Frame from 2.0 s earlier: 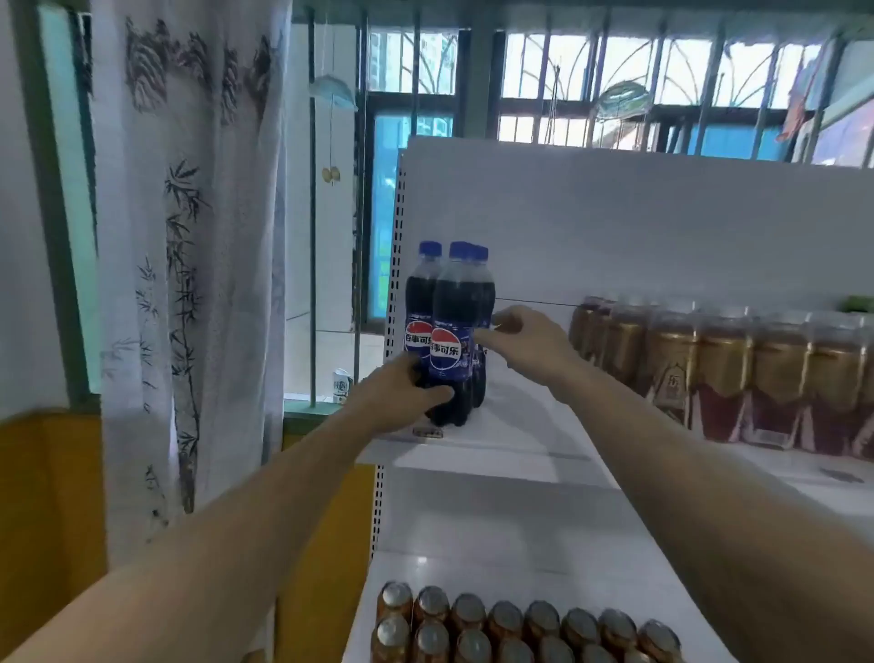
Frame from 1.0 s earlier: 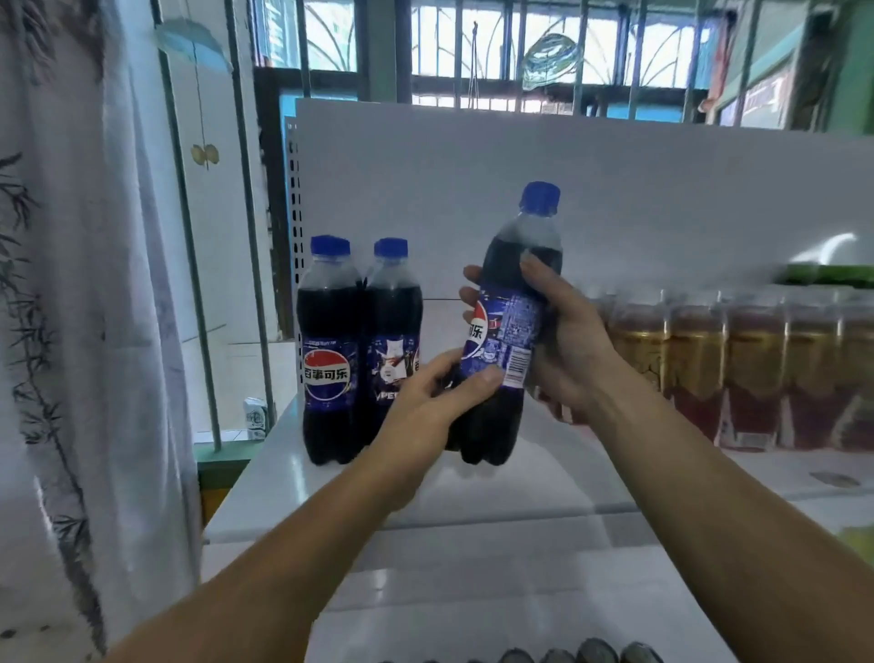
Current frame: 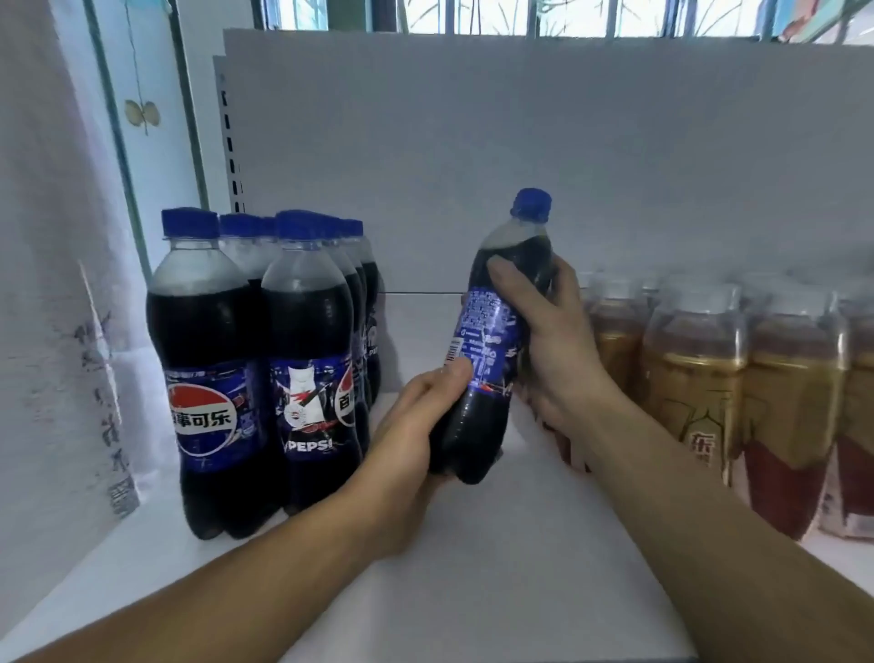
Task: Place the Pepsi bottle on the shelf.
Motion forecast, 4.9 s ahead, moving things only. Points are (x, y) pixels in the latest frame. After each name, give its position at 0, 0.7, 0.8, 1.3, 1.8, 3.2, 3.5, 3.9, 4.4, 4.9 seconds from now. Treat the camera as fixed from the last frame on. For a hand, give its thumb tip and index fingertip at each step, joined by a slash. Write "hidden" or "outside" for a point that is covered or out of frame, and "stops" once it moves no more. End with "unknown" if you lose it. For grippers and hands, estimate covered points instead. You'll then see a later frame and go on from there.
Pepsi bottle with blue cap: (494, 338) (481, 353) (479, 354) (467, 367) (478, 370) (492, 372) (477, 371) (471, 357) (472, 356) (434, 341)
left hand: (469, 362)/(487, 373) (449, 353)/(502, 394) (457, 360)/(499, 393) (441, 353)/(501, 403) (456, 352)/(513, 399) (424, 329)/(519, 377) (516, 456)/(495, 404) (495, 451)/(473, 372) (469, 408)/(452, 307) (352, 425)/(353, 335)
right hand: (483, 270)/(513, 251) (482, 274)/(497, 253) (477, 276)/(498, 252) (477, 272)/(470, 270) (468, 278)/(475, 265) (480, 283)/(459, 327) (470, 320)/(457, 278) (468, 364)/(446, 269) (442, 389)/(441, 335) (415, 382)/(425, 353)

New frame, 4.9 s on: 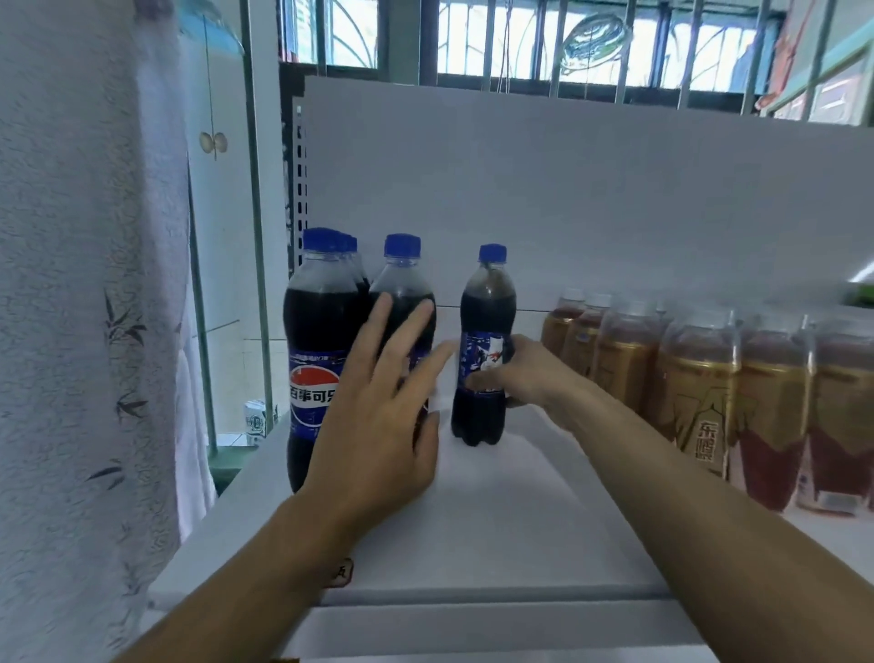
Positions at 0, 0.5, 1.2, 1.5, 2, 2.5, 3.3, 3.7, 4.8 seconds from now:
Pepsi bottle with blue cap: (485, 347) (451, 326) (454, 315) stops
Pepsi bottle with blue cap: (402, 335) (402, 335) (402, 335) (415, 357) (484, 318) (509, 350) (514, 363) (504, 368) (499, 376)
left hand: (435, 409)/(440, 337) (425, 404)/(421, 324) (433, 404)/(380, 300) (435, 409)/(384, 304) (508, 390)/(469, 337) (484, 368)/(497, 381) (489, 373)/(515, 396) (485, 366)/(519, 400) (481, 363)/(524, 405)
right hand: (467, 381)/(475, 357) (430, 356)/(459, 338) (408, 282)/(417, 275) (408, 311)/(423, 302) (507, 249)/(493, 260) (527, 281)/(513, 282) (536, 286)/(519, 285) (519, 292)/(506, 295) (507, 296)/(498, 295)

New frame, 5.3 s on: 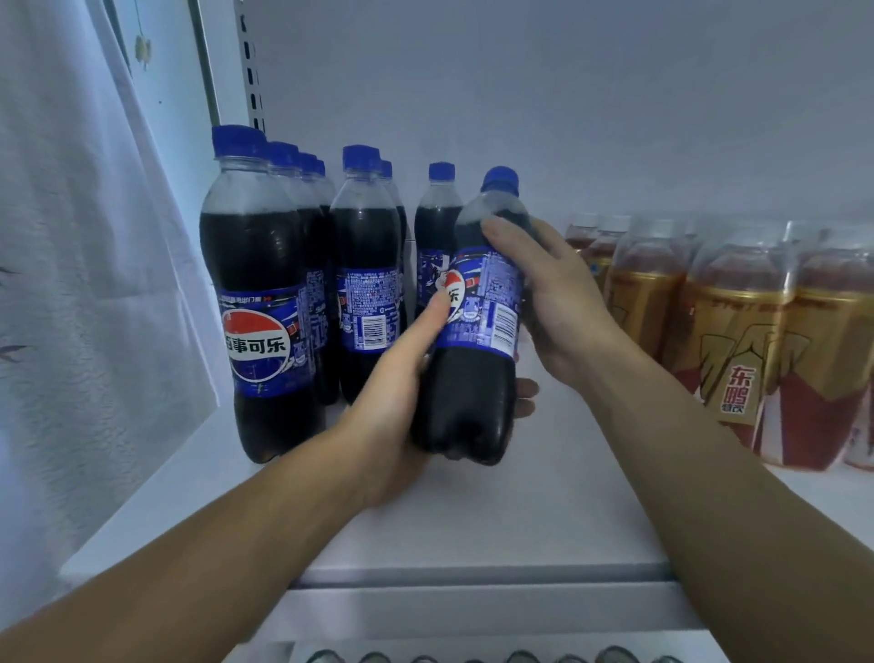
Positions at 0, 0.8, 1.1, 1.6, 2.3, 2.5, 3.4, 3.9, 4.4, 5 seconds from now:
Pepsi bottle with blue cap: (481, 317) (500, 307) (466, 283) (464, 287) (481, 267) (476, 262) (480, 220) stops
Pepsi bottle with blue cap: (366, 272) (366, 272) (366, 272) (366, 272) (366, 272) (366, 272) (379, 273) (450, 253) (491, 269) (476, 286)
left hand: (463, 294)/(513, 346) (469, 291)/(539, 334) (489, 403)/(477, 334) (472, 360)/(427, 277) (423, 337)/(352, 241) (421, 333)/(354, 240) (421, 346)/(357, 247) (472, 347)/(413, 276) (467, 328)/(463, 318) (426, 295)/(497, 344)
right hand: (479, 227)/(488, 217) (501, 221)/(489, 235) (486, 288)/(462, 190) (446, 296)/(465, 246) (467, 302)/(486, 278) (462, 300)/(485, 276) (366, 233)/(390, 210) (489, 206)/(470, 211) (496, 182)/(470, 201) (517, 188)/(464, 207)

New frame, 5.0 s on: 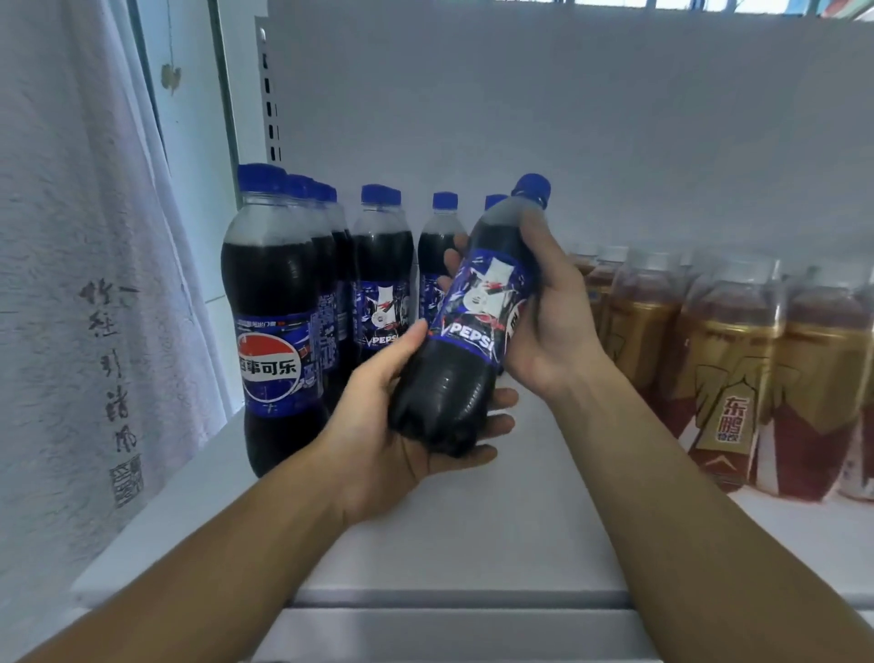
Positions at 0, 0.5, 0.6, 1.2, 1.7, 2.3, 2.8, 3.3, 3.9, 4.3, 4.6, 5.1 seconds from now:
Pepsi bottle with blue cap: (479, 314) (487, 309) (474, 313) (478, 313) (456, 316) (465, 330) (449, 339) (463, 333) (428, 321) (448, 315) (441, 312) (429, 300)
left hand: (432, 322)/(499, 370) (449, 324)/(489, 339) (444, 323)/(486, 357) (448, 324)/(492, 352) (422, 308)/(469, 348) (436, 315)/(486, 353) (411, 306)/(499, 359) (445, 320)/(503, 347) (465, 393)/(438, 327) (379, 354)/(365, 260) (308, 363)/(227, 289) (317, 388)/(270, 336)
right hand: (519, 224)/(470, 238) (488, 227)/(484, 223) (490, 228)/(477, 228) (472, 235)/(478, 218) (449, 250)/(482, 216) (468, 238)/(467, 233) (465, 259)/(455, 274) (478, 249)/(459, 262) (419, 340)/(412, 275) (432, 321)/(444, 291) (421, 342)/(444, 300) (411, 323)/(443, 290)

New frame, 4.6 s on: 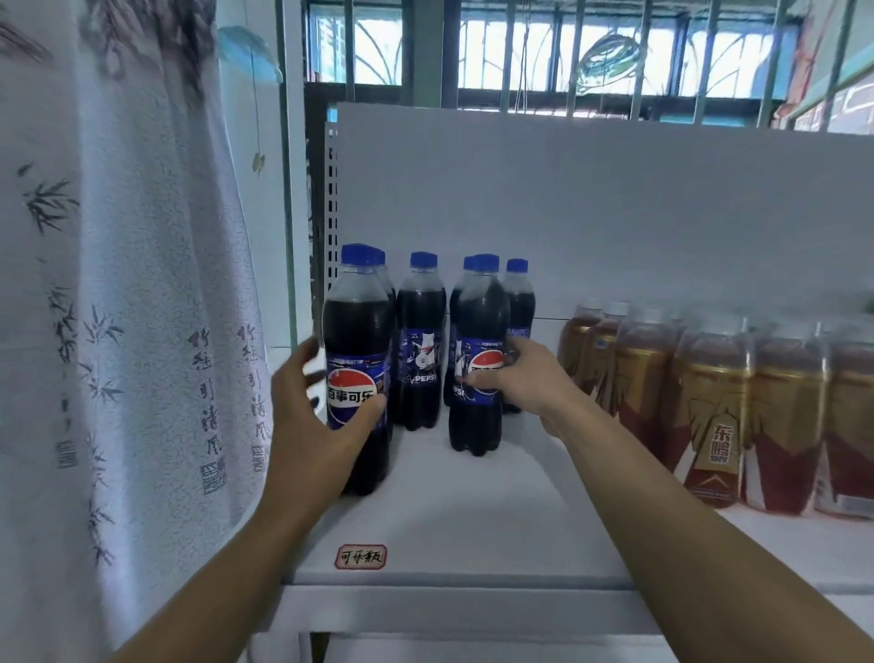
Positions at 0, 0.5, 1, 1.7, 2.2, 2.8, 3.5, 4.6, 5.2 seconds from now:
Pepsi bottle with blue cap: (479, 355) (464, 345) (476, 332) stops
Pepsi bottle with blue cap: (358, 369) (356, 371) (404, 370) (541, 329) (544, 350) (531, 348) (534, 352) (512, 371) (513, 357)
left hand: (382, 394)/(321, 336) (388, 415)/(346, 373) (428, 436)/(391, 371) (531, 423)/(498, 365) (492, 371)/(493, 370) (500, 385)/(491, 379) (516, 387)/(504, 384) (502, 380)/(521, 404) (506, 374)/(500, 385)
right hand: (462, 380)/(479, 345) (449, 364)/(473, 337) (505, 324)/(503, 315) (534, 308)/(532, 290) (566, 292)/(546, 299) (544, 301)/(527, 295) (539, 305)/(537, 290) (519, 309)/(502, 304) (508, 318)/(527, 287)

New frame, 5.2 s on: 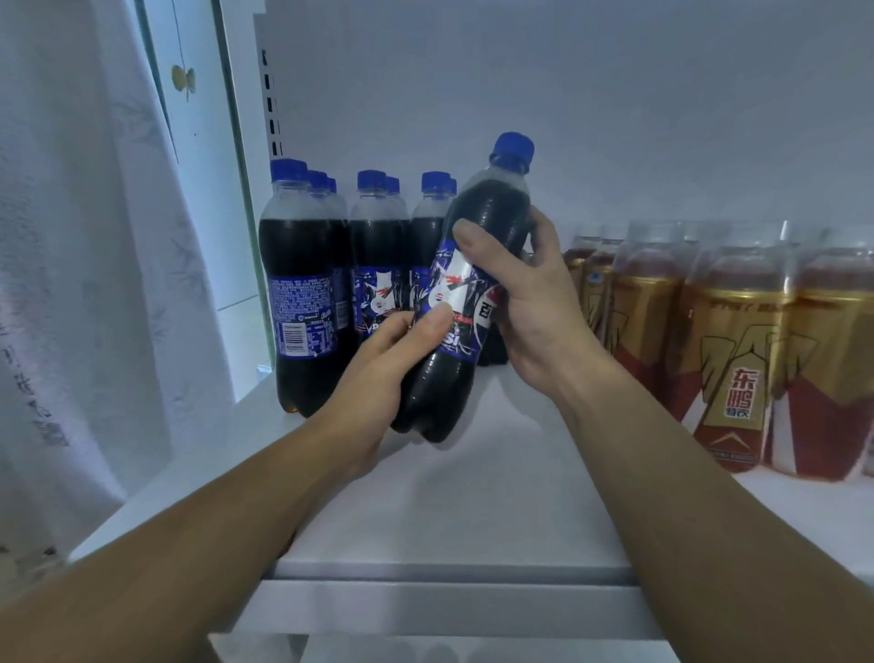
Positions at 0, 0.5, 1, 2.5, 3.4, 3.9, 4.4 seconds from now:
Pepsi bottle with blue cap: (468, 290) (461, 314) (517, 296) (518, 297) (491, 288) (443, 259) (443, 259)
Pepsi bottle with blue cap: (298, 290) (298, 290) (298, 290) (298, 292) (304, 297) (374, 278) (433, 266)
left hand: (454, 311)/(460, 328) (448, 318)/(471, 347) (413, 284)/(510, 336) (344, 311)/(272, 238) (340, 369)/(305, 317) (399, 365)/(384, 300) (415, 376)/(397, 305)
right hand: (457, 237)/(493, 201) (460, 240)/(474, 220) (516, 206)/(456, 257) (487, 308)/(523, 276) (464, 299)/(503, 274) (396, 239)/(392, 212) (475, 197)/(456, 195)

